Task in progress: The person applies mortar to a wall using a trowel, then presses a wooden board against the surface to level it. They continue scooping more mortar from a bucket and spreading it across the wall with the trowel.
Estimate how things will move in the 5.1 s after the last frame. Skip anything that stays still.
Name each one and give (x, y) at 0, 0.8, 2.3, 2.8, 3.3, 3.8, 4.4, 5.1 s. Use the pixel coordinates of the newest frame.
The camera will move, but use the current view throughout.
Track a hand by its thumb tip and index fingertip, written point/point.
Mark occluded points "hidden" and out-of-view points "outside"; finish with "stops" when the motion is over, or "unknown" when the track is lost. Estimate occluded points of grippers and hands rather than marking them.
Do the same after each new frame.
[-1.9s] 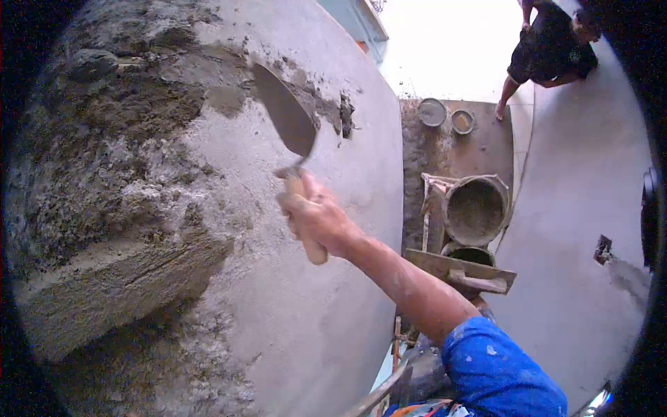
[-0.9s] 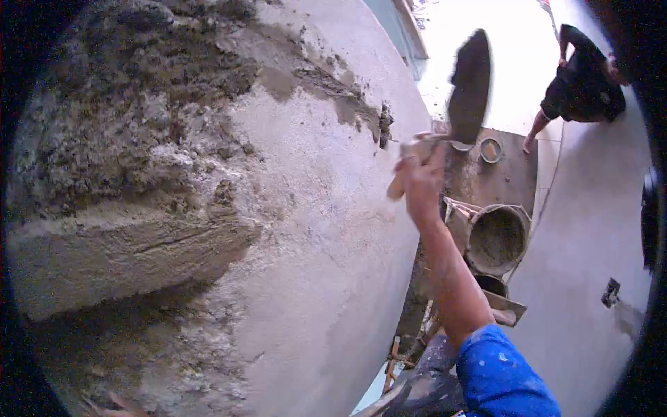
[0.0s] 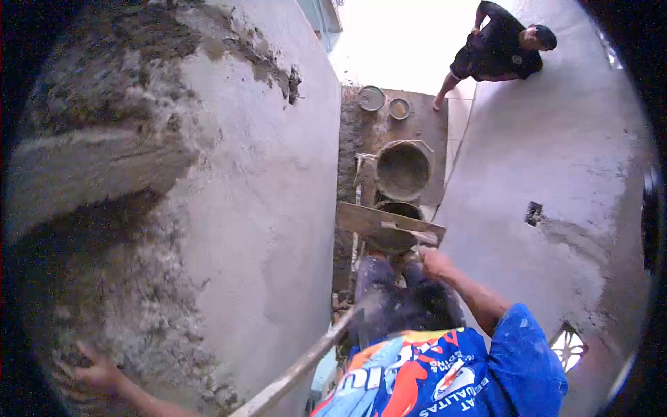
pointed trowel with wooden handle: (396, 242) (445, 235) (422, 239) (342, 192) (287, 76) (255, 54) (243, 45) (296, 72)
left hand: (72, 337)/(53, 352) (77, 344)/(56, 355) (83, 352)/(62, 360) (74, 346)/(54, 362) (79, 349)/(56, 365) (77, 348)/(60, 366) (72, 341)/(52, 359) (72, 337)/(51, 354)
right hand: (422, 262)/(424, 254) (451, 260)/(457, 259) (440, 263)/(448, 254) (366, 208)/(372, 210) (283, 87)/(286, 100) (240, 83)/(249, 76) (246, 78)/(241, 74) (291, 106)/(301, 96)

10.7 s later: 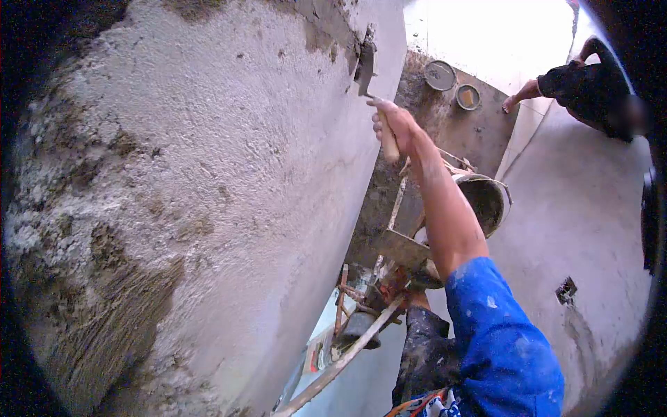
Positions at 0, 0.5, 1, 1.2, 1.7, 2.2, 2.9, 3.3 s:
pointed trowel with wooden handle: hidden hidden hidden outside (359, 38) outside (311, 97) hidden

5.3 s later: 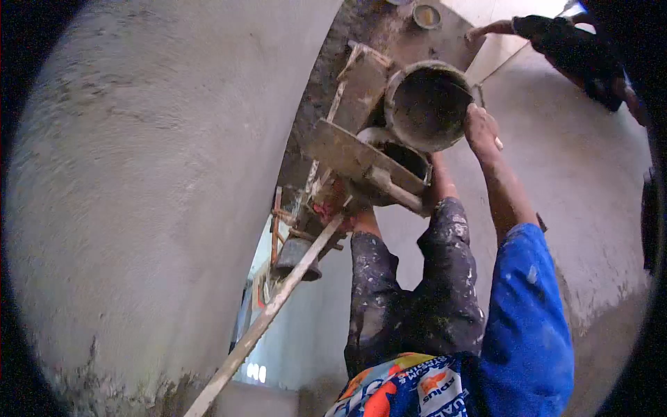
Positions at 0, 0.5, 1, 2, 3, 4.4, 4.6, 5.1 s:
pointed trowel with wooden handle: hidden hidden (430, 115) hidden (497, 130) (449, 107) (492, 143) hidden
white mortar bucket: hidden (437, 106) (437, 106) (437, 106) (437, 106) (439, 126) (471, 155) (431, 398)

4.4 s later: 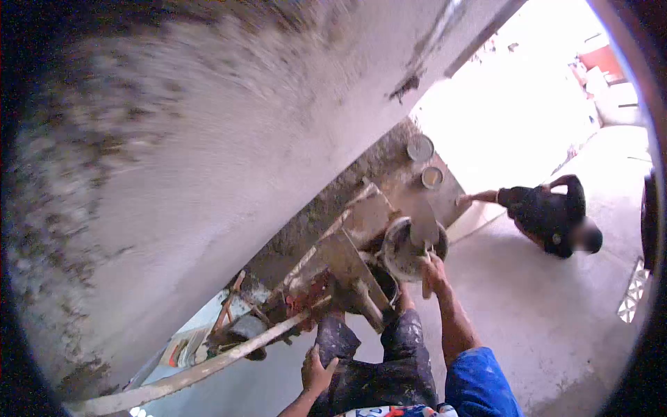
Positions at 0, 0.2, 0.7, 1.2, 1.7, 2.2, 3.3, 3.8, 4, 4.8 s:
pointed trowel with wooden handle: (424, 232) (442, 244) (529, 356) (396, 194) (360, 286) (351, 335) hidden (400, 271) (397, 295) (373, 321)
white mortar bucket: (413, 250) (429, 263) (414, 341) (381, 281) (329, 286) (304, 272) (316, 250) (376, 269) (375, 276) (329, 281)
left hand: (334, 357)/(314, 343) (334, 362)/(316, 347) (353, 361)/(340, 332) outside/(331, 388) (330, 384)/(321, 380) (316, 343)/(308, 343) (320, 349)/(303, 343) (367, 397)/(347, 375) (363, 398)/(343, 381) (330, 382)/(316, 369)
right hand: (424, 256)/(421, 257) (435, 277)/(433, 279) (477, 404)/(465, 388) (327, 303)/(317, 282) (402, 285)/(394, 262) (396, 322)/(386, 309) unknown

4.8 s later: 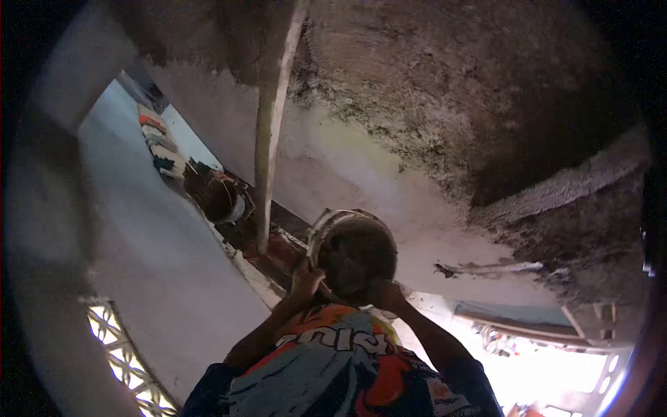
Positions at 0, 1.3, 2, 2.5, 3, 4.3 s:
pointed trowel with wooden handle: (356, 281) hidden (336, 266) (467, 109) (415, 130) (378, 241)
white mortar bucket: (353, 255) (345, 254) (328, 249) (314, 239) (311, 231) (327, 249)
left hand: (323, 268)/(318, 259) (322, 266)/(314, 261) (300, 270)/(297, 262) (289, 260)/(284, 252) (290, 251)/(286, 244) (309, 260)/(302, 257)
right hand: (370, 295)/(373, 289) (374, 273)/(374, 264) (368, 277)/(374, 272) (478, 158)/(467, 159) (446, 157)/(448, 154) (406, 252)/(410, 249)

